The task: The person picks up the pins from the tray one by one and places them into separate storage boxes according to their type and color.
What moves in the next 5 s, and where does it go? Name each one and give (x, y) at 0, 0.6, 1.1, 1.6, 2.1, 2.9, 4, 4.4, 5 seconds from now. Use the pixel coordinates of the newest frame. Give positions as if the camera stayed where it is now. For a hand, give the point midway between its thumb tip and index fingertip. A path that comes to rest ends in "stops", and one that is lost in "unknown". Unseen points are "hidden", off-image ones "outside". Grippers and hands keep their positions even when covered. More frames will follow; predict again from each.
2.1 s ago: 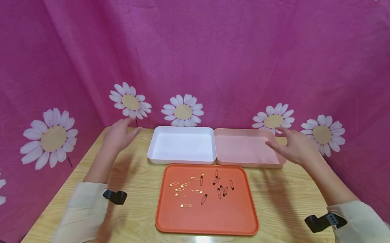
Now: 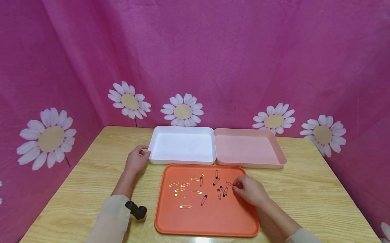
black safety pin: (230, 184) (232, 185) (235, 175) (228, 161) (216, 150) (202, 145) (196, 155) stops
right hand: (235, 184) (237, 183) (239, 172) (233, 160) (222, 150) (208, 146) (203, 145) (210, 150) (224, 172)

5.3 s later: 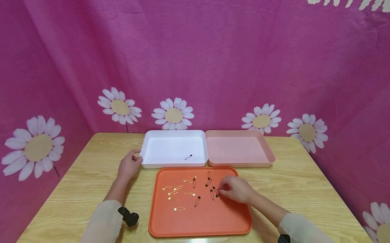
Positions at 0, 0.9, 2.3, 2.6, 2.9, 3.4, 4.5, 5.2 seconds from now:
black safety pin: (218, 194) (217, 192) (217, 193) (218, 192) (217, 191) (217, 192) (218, 177) (210, 161)
right hand: (220, 187) (221, 188) (221, 191) (221, 189) (220, 187) (222, 188) (221, 177) (213, 162)

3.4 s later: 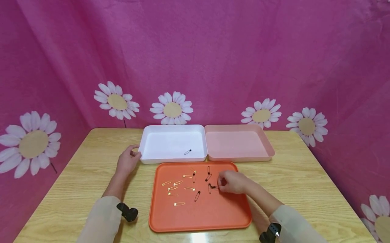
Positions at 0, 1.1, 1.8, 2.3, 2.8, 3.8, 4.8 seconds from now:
black safety pin: (217, 187) (217, 173) (209, 157) (202, 147) (199, 142) (192, 154) (192, 154)
right hand: (222, 184) (220, 172) (213, 157) (206, 148) (202, 143) (206, 142) (218, 155)

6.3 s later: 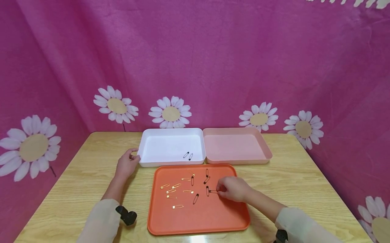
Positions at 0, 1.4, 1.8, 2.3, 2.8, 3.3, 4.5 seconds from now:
black safety pin: (214, 192) (216, 187) (217, 178) (214, 166) (210, 160) (205, 154) (197, 144)
right hand: (221, 189) (222, 185) (223, 176) (221, 166) (215, 159) (212, 153) (204, 144)

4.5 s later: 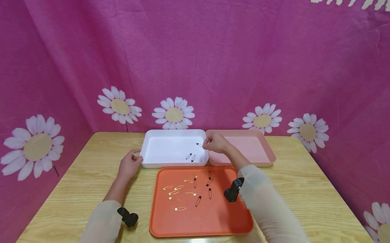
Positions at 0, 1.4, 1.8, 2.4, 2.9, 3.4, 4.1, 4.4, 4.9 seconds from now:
black safety pin: (200, 145) (201, 160) stops
right hand: (208, 146) (207, 146) (212, 151) (214, 161) (213, 173) (214, 177) (215, 179) stops

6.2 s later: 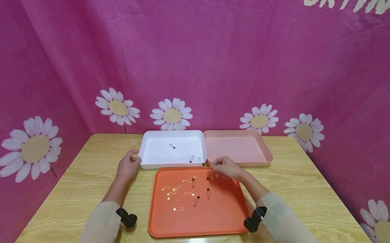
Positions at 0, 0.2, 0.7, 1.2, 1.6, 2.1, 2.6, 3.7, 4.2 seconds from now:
black safety pin: (207, 166) (205, 162) (203, 158) (201, 152) (199, 148) (195, 143) (192, 155) stops
right hand: (213, 166) (212, 164) (208, 160) (207, 154) (205, 150) (201, 146) (199, 144) (207, 154) (209, 159)

